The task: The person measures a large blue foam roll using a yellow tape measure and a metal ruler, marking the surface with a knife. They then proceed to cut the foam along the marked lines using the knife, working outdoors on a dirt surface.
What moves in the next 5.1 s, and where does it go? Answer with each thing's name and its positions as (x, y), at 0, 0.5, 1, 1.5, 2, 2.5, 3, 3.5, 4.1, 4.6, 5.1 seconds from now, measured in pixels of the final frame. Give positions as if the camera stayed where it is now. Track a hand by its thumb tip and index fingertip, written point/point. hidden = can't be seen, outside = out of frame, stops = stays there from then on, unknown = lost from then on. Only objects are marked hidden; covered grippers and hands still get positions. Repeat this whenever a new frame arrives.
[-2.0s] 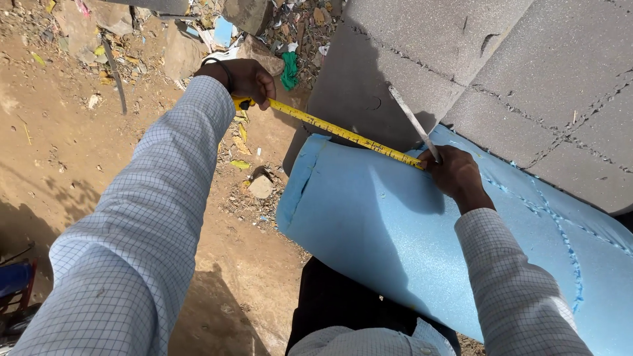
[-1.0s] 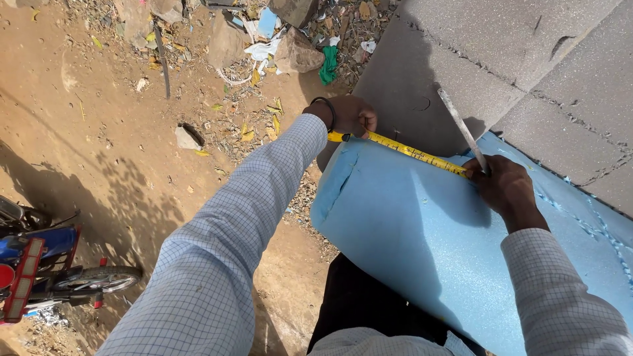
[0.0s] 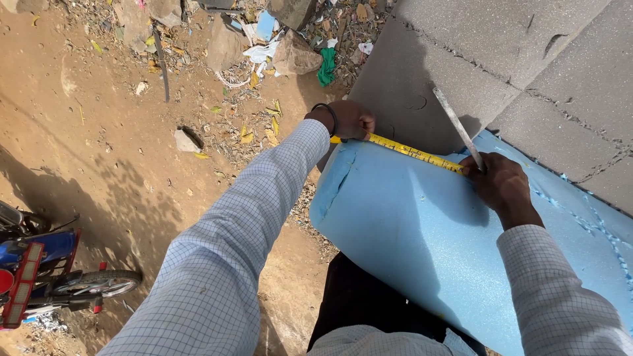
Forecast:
yellow tape measure: (398, 147) (401, 148) (397, 150) (391, 147) (391, 141) (394, 140) (395, 140) (393, 140) (404, 133) (465, 272) (467, 287)
thin metal hacksaw blade: (459, 128) (459, 130) (483, 122) (607, 281) (501, 254) (501, 229) (507, 226) (508, 235) (557, 303) (556, 264) (498, 293)
left hand: (366, 139)/(368, 138) (365, 138)/(369, 139) (365, 140)/(367, 135) (358, 140)/(359, 134) (358, 138)/(359, 133) (360, 138)/(360, 132) (360, 136)/(362, 130) (359, 137)/(360, 130) (360, 132)/(359, 125) (433, 270)/(431, 266) (436, 281)/(435, 273)
right hand: (469, 166)/(462, 169) (470, 168)/(461, 170) (476, 152)/(473, 171) (522, 200)/(510, 205) (478, 203)/(474, 196) (482, 195)/(472, 185) (484, 194)/(472, 185) (484, 201)/(472, 189) (508, 275)/(478, 268) (500, 279)/(487, 272) (503, 305)/(493, 297)

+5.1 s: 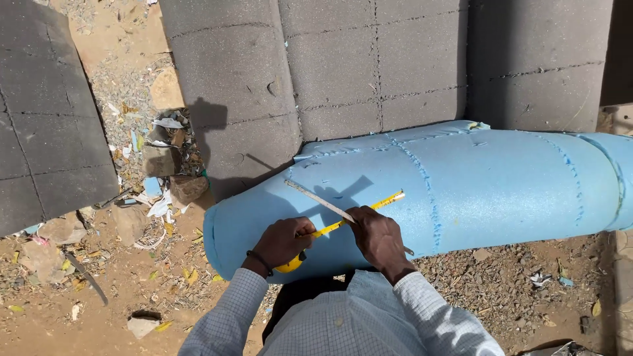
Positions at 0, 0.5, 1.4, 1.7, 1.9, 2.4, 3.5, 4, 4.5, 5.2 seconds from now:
yellow tape measure: (331, 227) (388, 246) (429, 229) (431, 228) (435, 227) (440, 223) (453, 226) stops
thin metal hacksaw blade: (346, 216) (504, 202) (479, 261) (508, 277) (498, 287) (501, 327) (469, 294) (462, 287) (453, 277) (452, 273)
left hand: (311, 238)/(314, 236) (277, 266)/(274, 270) (300, 247)/(300, 247) (300, 249)/(300, 247) (299, 248)/(299, 246) (299, 247)/(299, 247) (302, 250)/(302, 251) stops
right hand: (353, 219)/(348, 220) (510, 217)/(510, 232) (469, 267)/(475, 267) (489, 284)/(469, 280) (490, 283)/(470, 282) (485, 300)/(479, 292) (477, 314)/(473, 297) (467, 297)/(463, 289) (455, 287)/(454, 285) (454, 284)/(453, 283)

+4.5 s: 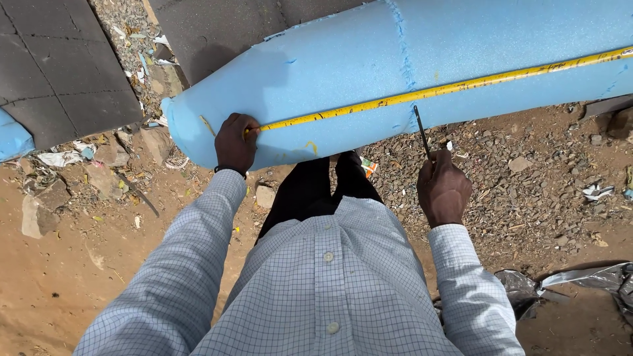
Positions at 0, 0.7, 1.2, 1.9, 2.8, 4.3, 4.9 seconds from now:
yellow tape measure: (435, 91) (434, 91) (432, 87) (400, 86) (337, 118) stops
left hand: (256, 128)/(256, 129) (257, 129)/(256, 129) (258, 129)/(257, 128) (258, 128)/(259, 127) (261, 129)/(266, 131) stops
right hand: (428, 165)/(429, 163) (426, 161)/(427, 161) (428, 164)/(429, 163) (427, 162)/(429, 163) (426, 157)/(430, 162) (413, 161)/(417, 162) (418, 159)/(423, 160)

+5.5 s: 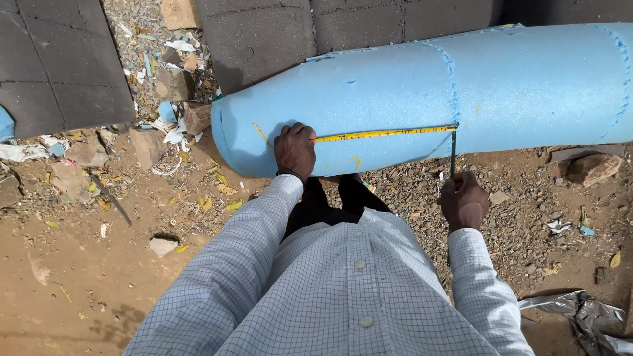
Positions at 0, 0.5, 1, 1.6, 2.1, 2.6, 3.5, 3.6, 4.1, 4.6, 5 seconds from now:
thin metal hacksaw blade: (453, 168) (436, 183) (379, 175) (368, 179) (347, 191) (356, 128) (361, 122) (361, 122) (352, 152) (326, 211) (323, 209)
left hand: (312, 140)/(312, 141) (310, 142)/(312, 142) (310, 144)/(311, 145) (313, 146)/(314, 146) (312, 146)/(313, 147) (311, 145)/(316, 145) (294, 146)/(298, 147) stops
right hand: (446, 181)/(447, 182) (435, 187)/(437, 191) (384, 185)/(384, 182) (371, 185)/(370, 179) (350, 200)/(350, 194) (353, 143)/(355, 133) (357, 136)/(361, 134) (357, 136)/(361, 133) (351, 158)/(358, 164) (318, 190)/(321, 189) (317, 186)/(320, 185)

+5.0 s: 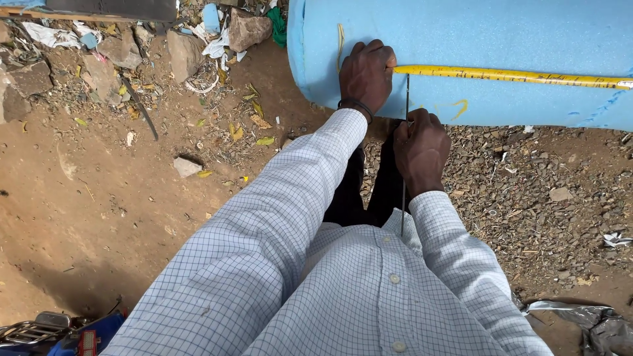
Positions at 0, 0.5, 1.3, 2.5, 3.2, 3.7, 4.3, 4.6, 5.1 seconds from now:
yellow tape measure: (504, 75) (504, 76) (505, 76) (503, 77) (504, 76) (502, 72) (502, 28) (500, 4) outside
thin metal hacksaw blade: (405, 155) (404, 169) (406, 165) (409, 184) (407, 172) (411, 150) (476, 111) (503, 86) (490, 77)
left hand: (385, 67)/(390, 69) (385, 68)/(391, 70) (386, 67)/(391, 68) (387, 68)/(391, 71) (387, 67)/(394, 71) (388, 68)/(392, 67) (379, 28)/(384, 29) (380, 4)/(384, 7) outside
right hand: (407, 125)/(409, 125) (405, 141)/(407, 142) (406, 139)/(408, 140) (405, 146)/(405, 153) (405, 139)/(408, 142) (405, 157)/(409, 159) (476, 120)/(473, 120) (506, 91)/(500, 93) (492, 83)/(489, 85)

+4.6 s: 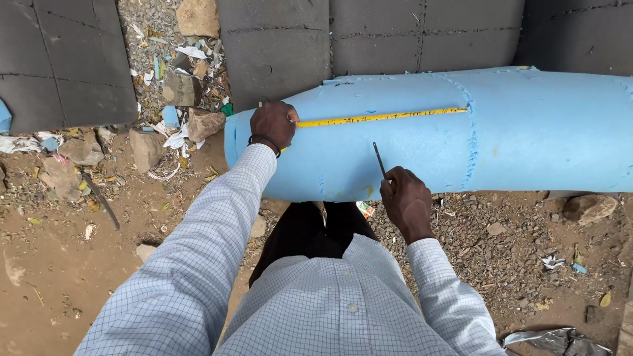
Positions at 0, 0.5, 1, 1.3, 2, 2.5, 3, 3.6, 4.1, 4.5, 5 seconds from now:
thin metal hacksaw blade: (386, 178) (374, 173) (356, 158) (343, 157) (334, 169) (333, 166) (334, 161) (331, 163) (337, 166) (337, 167) (330, 168)
left hand: (292, 123)/(295, 125) (298, 115)/(302, 119) (302, 115)/(305, 118) (305, 116)/(307, 119) (305, 116)/(310, 120) stops
right hand: (388, 182)/(386, 182) (376, 178)/(376, 178) (358, 162)/(357, 161) (344, 159)/(344, 155) (328, 155)/(328, 136) (327, 151)/(326, 133) (329, 147)/(328, 129) (325, 147)/(323, 129) (332, 150)/(331, 132) (331, 152)/(330, 134) (323, 151)/(322, 134)

